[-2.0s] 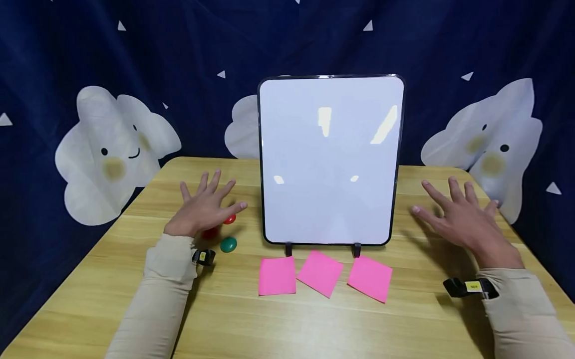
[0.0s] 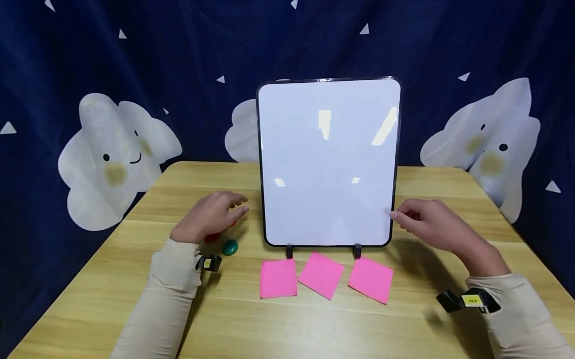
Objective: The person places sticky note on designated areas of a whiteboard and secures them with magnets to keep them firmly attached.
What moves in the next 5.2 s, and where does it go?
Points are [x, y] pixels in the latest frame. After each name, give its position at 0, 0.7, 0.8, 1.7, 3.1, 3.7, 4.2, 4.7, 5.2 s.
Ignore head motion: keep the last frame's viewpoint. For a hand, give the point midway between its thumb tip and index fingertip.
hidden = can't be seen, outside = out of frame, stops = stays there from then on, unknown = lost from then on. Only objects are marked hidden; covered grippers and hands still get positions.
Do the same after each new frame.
pink sticky note: [371, 280] [371, 280] [371, 280] [371, 280] [370, 283] [366, 275] [366, 273] [366, 265] [364, 252]
left hand: [245, 205] [251, 217] [250, 218] [252, 230] [242, 229] [236, 235] [231, 238] [233, 244] [233, 249]
right hand: [395, 221] [374, 241] [373, 245] [375, 276] [375, 278] [371, 269] [371, 264] [366, 257] [365, 243]

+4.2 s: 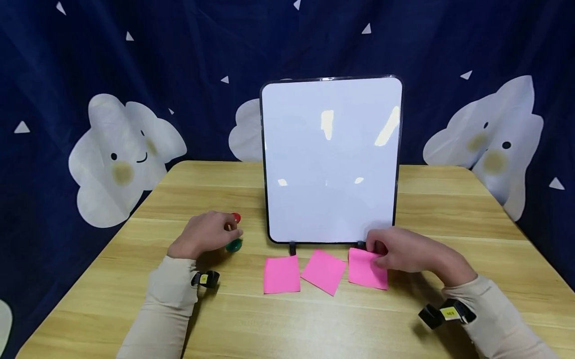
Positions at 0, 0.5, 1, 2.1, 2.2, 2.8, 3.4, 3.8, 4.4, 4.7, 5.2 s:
pink sticky note: [368, 269] [369, 261] [366, 248] [368, 214] [369, 212] [370, 198] [374, 188] [372, 185] stops
left hand: [236, 235] [237, 241] [237, 246] stops
right hand: [373, 261] [368, 253] [368, 240] [375, 213] [375, 211] [375, 196] [381, 187] [380, 184] stops

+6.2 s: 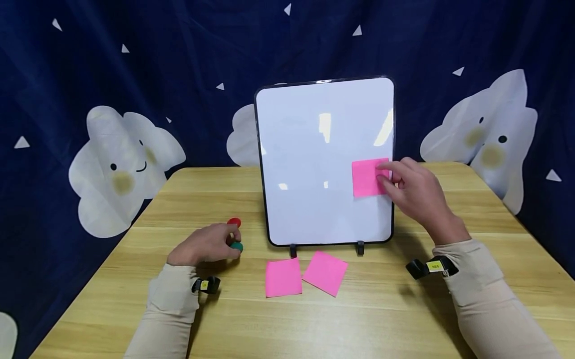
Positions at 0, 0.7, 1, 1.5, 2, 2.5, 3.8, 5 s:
round green magnet: [235, 248] [238, 237] [240, 230] [242, 221] [242, 208] [244, 205] [290, 197] [328, 184]
left hand: [235, 250] [239, 239] [242, 232] [243, 222] [241, 209] [245, 207] [292, 198] [330, 186]

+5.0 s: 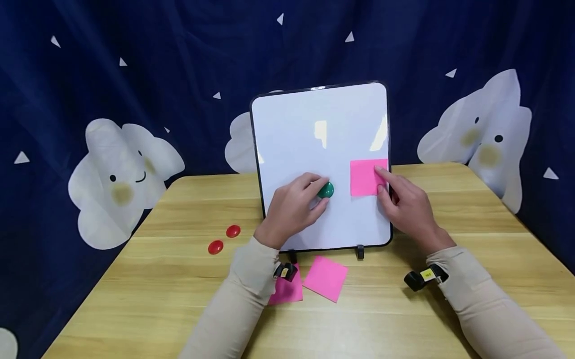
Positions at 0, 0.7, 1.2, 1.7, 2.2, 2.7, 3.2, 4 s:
round green magnet: [325, 189] [346, 179] [357, 170] [365, 161] [366, 155] stops
left hand: [327, 191] [348, 180] [358, 172] [367, 162] [368, 153] [368, 153] [355, 167] [337, 199]

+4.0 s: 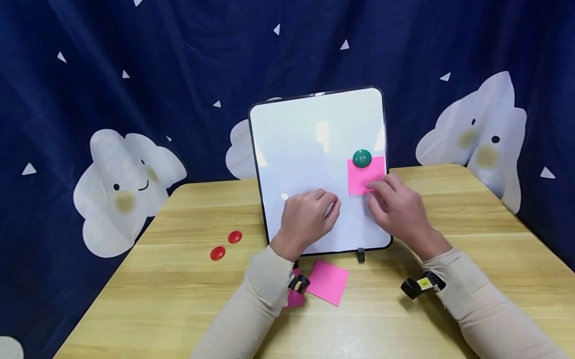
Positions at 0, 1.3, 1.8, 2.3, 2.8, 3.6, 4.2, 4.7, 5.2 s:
left hand: [335, 203] [313, 222] [299, 214] [279, 203] [245, 194] [236, 216] [223, 238] [220, 251] [219, 253]
right hand: [370, 191] [333, 229] [326, 246] [329, 263] [332, 275] [340, 284] [346, 283] [344, 282] [340, 279]

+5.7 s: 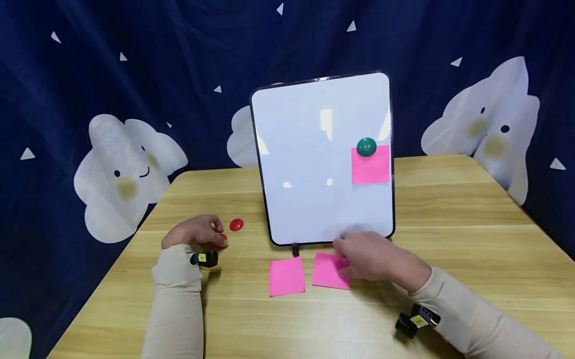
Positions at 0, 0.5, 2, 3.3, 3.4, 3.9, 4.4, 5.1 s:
pink sticky note: [332, 271] [328, 269] [325, 263] [323, 254] [324, 254] [323, 252] [321, 245] [324, 237]
round red magnet: [220, 239] [220, 240] [221, 237] [223, 227] [222, 226] [225, 220] [227, 214] [231, 211]
left hand: [222, 241] [221, 242] [221, 240] [223, 232] [223, 231] [226, 225] [230, 218] [234, 214]
right hand: [341, 270] [339, 269] [335, 256] [329, 247] [329, 247] [329, 246] [328, 242] [330, 234]

